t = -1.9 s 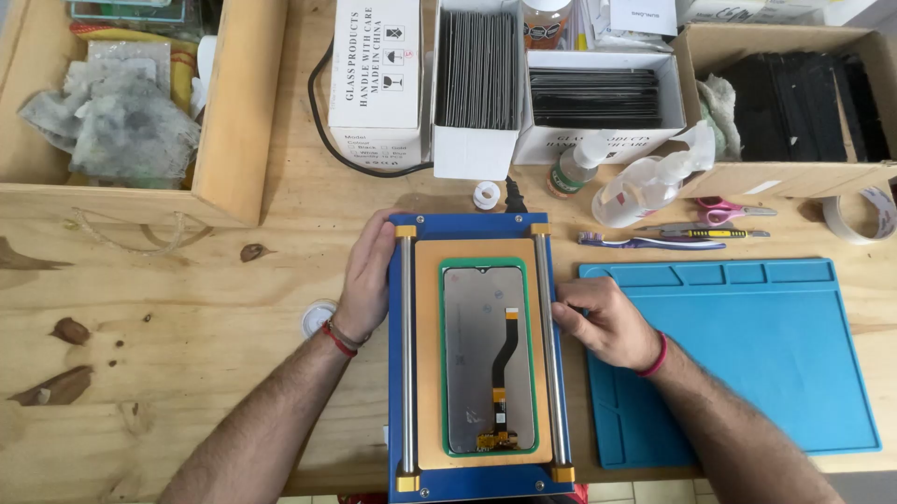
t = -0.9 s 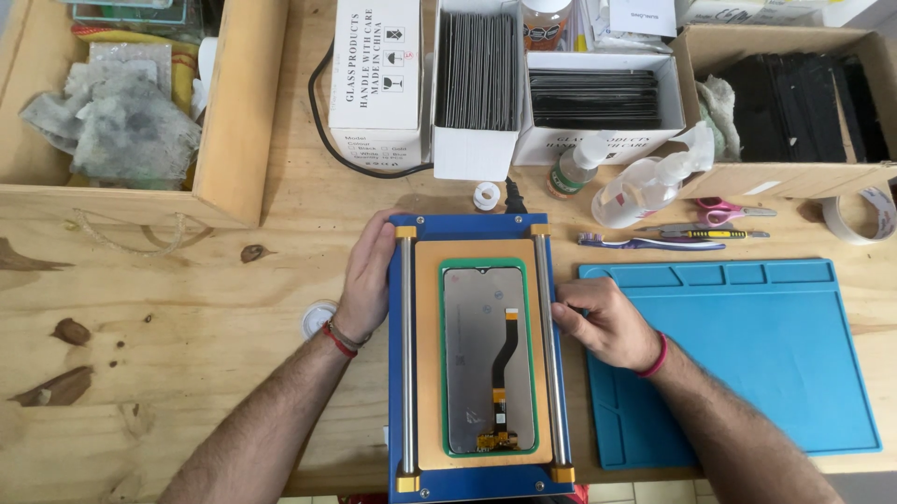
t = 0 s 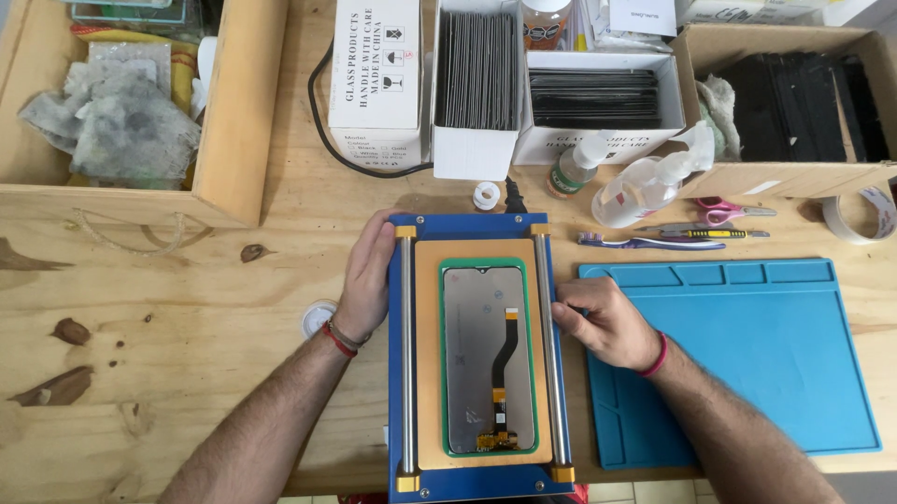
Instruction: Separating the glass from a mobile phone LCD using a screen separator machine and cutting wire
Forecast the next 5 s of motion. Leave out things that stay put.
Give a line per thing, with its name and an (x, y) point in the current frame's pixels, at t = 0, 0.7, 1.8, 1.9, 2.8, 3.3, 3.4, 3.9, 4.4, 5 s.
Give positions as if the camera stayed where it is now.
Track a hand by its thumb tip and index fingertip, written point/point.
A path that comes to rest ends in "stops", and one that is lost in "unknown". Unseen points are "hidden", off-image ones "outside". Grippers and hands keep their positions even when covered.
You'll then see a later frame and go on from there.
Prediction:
left hand: (383, 220)/(416, 210) (439, 291)/(411, 196) (590, 433)/(532, 276) (582, 419)/(524, 267) (383, 215)/(419, 209) stops
right hand: (553, 302)/(570, 332) (553, 312)/(578, 332) (557, 311)/(590, 327) (556, 311)/(588, 327) (551, 303)/(569, 332) stops

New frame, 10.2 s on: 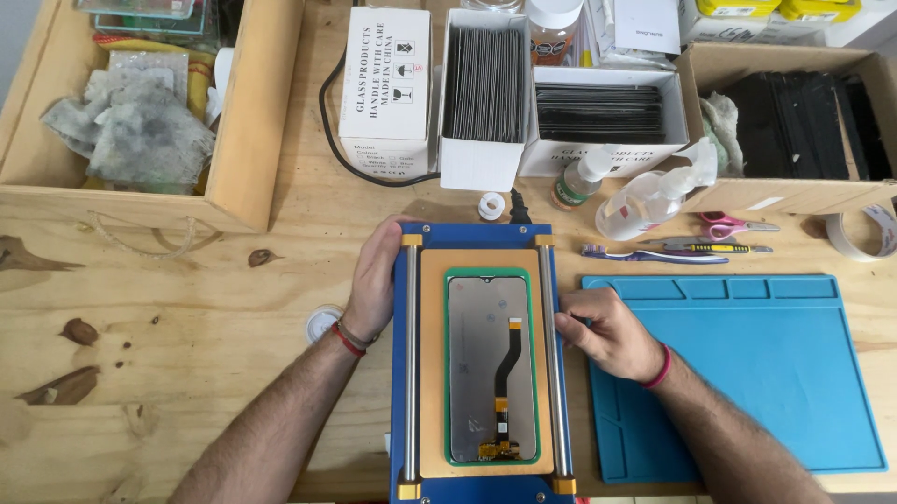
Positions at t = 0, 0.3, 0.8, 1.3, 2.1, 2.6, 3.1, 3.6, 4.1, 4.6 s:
left hand: (392, 220)/(428, 219) (394, 221)/(430, 218) (394, 221)/(430, 220) (394, 222)/(430, 219) (432, 284)/(435, 228) (604, 462)/(541, 289) (604, 461)/(543, 291) (607, 468)/(546, 293) (362, 204)/(405, 194) (396, 217)/(430, 220)
right hand: (554, 314)/(569, 345) (554, 314)/(568, 345) (553, 314)/(570, 345) (553, 314)/(569, 346) (555, 315)/(573, 346) (561, 323)/(583, 346) (560, 322)/(587, 342) (561, 323)/(586, 344) (555, 315)/(575, 344) (555, 314)/(569, 345)

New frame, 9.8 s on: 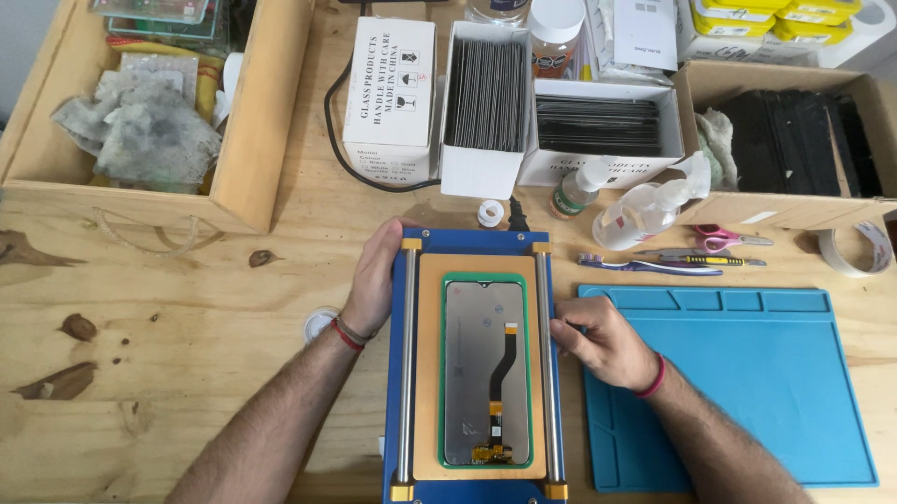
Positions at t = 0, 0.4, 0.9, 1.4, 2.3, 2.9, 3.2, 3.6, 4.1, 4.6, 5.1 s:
left hand: (392, 221)/(430, 229) (403, 222)/(433, 228) (402, 220)/(434, 229) (402, 222)/(435, 232) (401, 221)/(434, 229) (393, 222)/(425, 225) (477, 335)/(477, 299) (597, 479)/(546, 317) (594, 438)/(531, 289) (595, 437)/(533, 288) (431, 285)/(440, 215)
right hand: (550, 322)/(562, 355) (551, 320)/(563, 355) (550, 321)/(562, 354) (549, 321)/(563, 355) (551, 321)/(565, 354) (551, 321)/(568, 351) (555, 328)/(584, 347) (555, 330)/(587, 347) (556, 330)/(588, 347) (555, 329)/(587, 346) (554, 324)/(579, 352)

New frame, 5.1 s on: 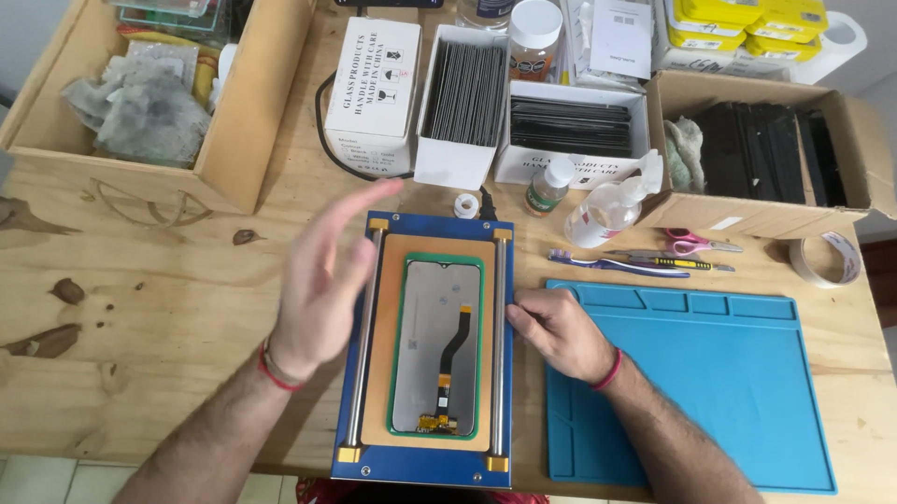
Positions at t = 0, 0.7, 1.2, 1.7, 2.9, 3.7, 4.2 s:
small round spool of cutting wire: hidden hidden hidden (300, 299) (361, 258) (337, 367) (329, 357)
short metal rod wire handle: (306, 321) (306, 321) (306, 321) (306, 321) (454, 267) (529, 326) (596, 366)
left hand: (368, 241)/(389, 185) (357, 215)/(388, 209) (362, 211)/(388, 201) (306, 317)/(290, 273) (378, 272)/(351, 252) (336, 377)/(340, 361) (337, 346)/(368, 336)
right hand: (509, 306)/(534, 335) (513, 307)/(527, 337) (514, 309)/(529, 339) (560, 277)/(555, 303) (390, 283)/(373, 253) (469, 356)/(472, 363) (557, 330)/(558, 340)

